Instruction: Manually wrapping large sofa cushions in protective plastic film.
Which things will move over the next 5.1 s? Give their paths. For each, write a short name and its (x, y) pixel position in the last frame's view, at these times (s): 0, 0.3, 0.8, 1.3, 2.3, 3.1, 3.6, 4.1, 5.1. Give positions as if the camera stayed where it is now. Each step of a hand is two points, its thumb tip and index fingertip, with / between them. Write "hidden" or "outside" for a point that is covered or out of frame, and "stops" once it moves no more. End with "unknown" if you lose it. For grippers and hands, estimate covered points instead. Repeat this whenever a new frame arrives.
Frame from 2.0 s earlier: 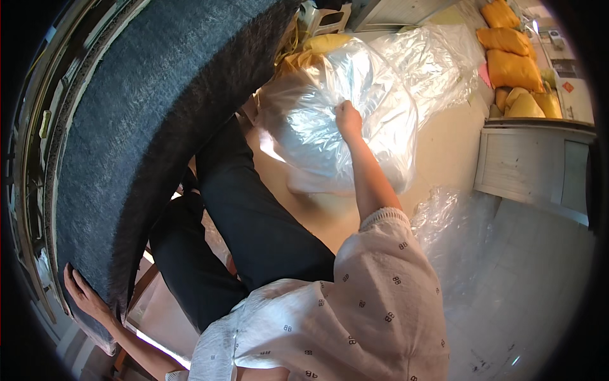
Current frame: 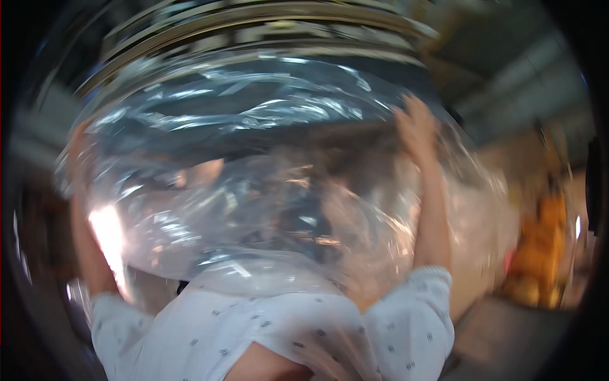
clear plastic film sheet: (271, 176) (244, 179) (242, 153) (236, 156) (246, 137) (241, 110) stops
clear plastic film sheet: hidden (99, 250) (99, 250) (99, 250) (106, 257) (90, 277) (87, 284) (129, 244) (244, 172)
left hand: (109, 130)/(105, 113) (140, 153)/(124, 134) (132, 121)/(117, 119) (133, 122)/(117, 119) (129, 237)/(127, 240) (141, 227)/(146, 223) (118, 238)/(113, 233) (228, 340)/(228, 330) (276, 84)/(279, 87)
right hand: (402, 115)/(413, 102) (431, 99)/(432, 95) (391, 88)/(398, 75) (406, 63)/(416, 56) (322, 69)/(321, 54) (127, 190)/(130, 185) (153, 245)/(161, 254) (200, 213)/(189, 207) (310, 100)/(313, 89)

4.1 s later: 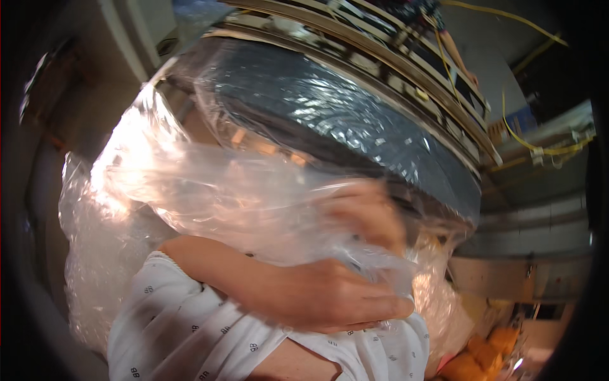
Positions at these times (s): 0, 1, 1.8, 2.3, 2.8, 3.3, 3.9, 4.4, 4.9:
clear plastic film sheet: (338, 129) (338, 129) (332, 150) (342, 129) hidden hidden hidden hidden hidden
clear plastic film sheet: (243, 195) (386, 201) (366, 211) (392, 217) (364, 166) (342, 153) (331, 152) (323, 147) (293, 145)
left hand: (367, 326)/(379, 317) (410, 143)/(407, 144) (262, 43)/(263, 30) (417, 216)/(415, 203) (255, 78)/(228, 76) (259, 138)/(256, 130) (272, 57)/(257, 57) (265, 57)/(260, 59) (205, 78)/(199, 80)
right hand: (334, 209)/(318, 196) (421, 169)/(424, 161) (455, 172)/(454, 175) (451, 166)/(450, 173) (457, 169)/(456, 177) (472, 189)/(469, 191) (460, 182)/(459, 185) (458, 183)/(459, 188) (437, 178)/(443, 186)

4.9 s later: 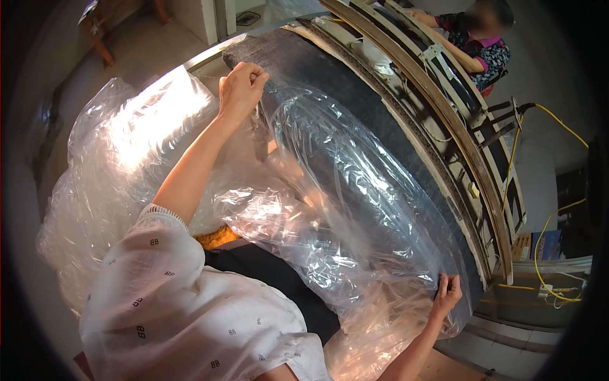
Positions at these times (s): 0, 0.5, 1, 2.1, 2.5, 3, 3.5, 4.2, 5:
clear plastic film sheet: (328, 205) (320, 206) (322, 211) (348, 239) (345, 252) (346, 248) (346, 248) (343, 247) (343, 241)
left hand: (265, 76)/(258, 75) (258, 73)/(254, 64) (256, 97)/(255, 95) (251, 31)/(247, 27) (236, 18)/(229, 15) (237, 18)/(231, 14) (238, 17)/(230, 14) (207, 6)/(201, 4) (198, 19)/(194, 19)
right hand: (447, 275)/(448, 284) (445, 272)/(447, 283) (448, 271)/(448, 282) (368, 322)/(368, 320) (424, 336)/(424, 331) (438, 307)/(435, 311) (443, 306)/(436, 310) (437, 307)/(439, 308) (443, 297)/(443, 294)

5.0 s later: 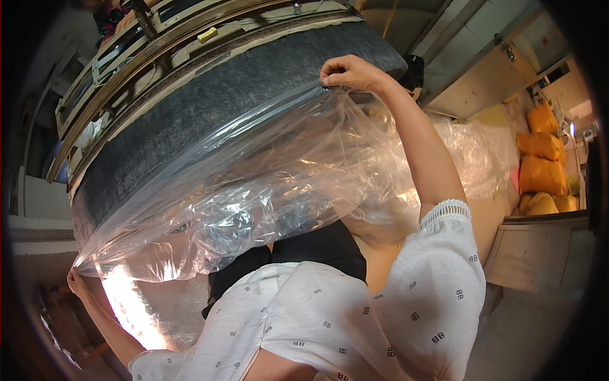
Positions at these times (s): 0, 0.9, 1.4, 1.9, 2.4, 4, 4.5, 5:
clear plastic film sheet: (238, 186) (227, 149) (228, 147) (235, 150) (163, 179) (228, 166) (234, 162) (236, 167)
left hand: (71, 265)/(71, 267) (70, 194)/(70, 195) (71, 189)/(72, 190) (70, 218)/(69, 220) (74, 209)/(74, 212) (71, 232)/(70, 232) (70, 238)/(68, 236) (58, 275)/(58, 276)
right hand: (326, 84)/(325, 81) (334, 17)/(335, 19) (335, 15)/(341, 18) (330, 36)/(335, 38) (337, 54)/(339, 47) (322, 62)/(326, 56) (325, 58)/(328, 56) (311, 79)/(313, 74)

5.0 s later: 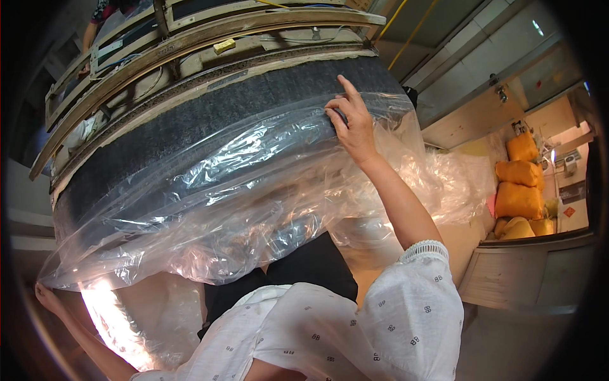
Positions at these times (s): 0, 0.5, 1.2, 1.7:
clear plastic film sheet: (238, 190) (237, 182) (244, 198) (222, 176)
left hand: (36, 281)/(36, 281) (37, 279)/(38, 278) (44, 284)/(45, 283) (44, 269)/(45, 261)
right hand: (329, 113)/(332, 109) (365, 77)/(368, 76) (339, 103)/(342, 101) (366, 51)/(365, 50)

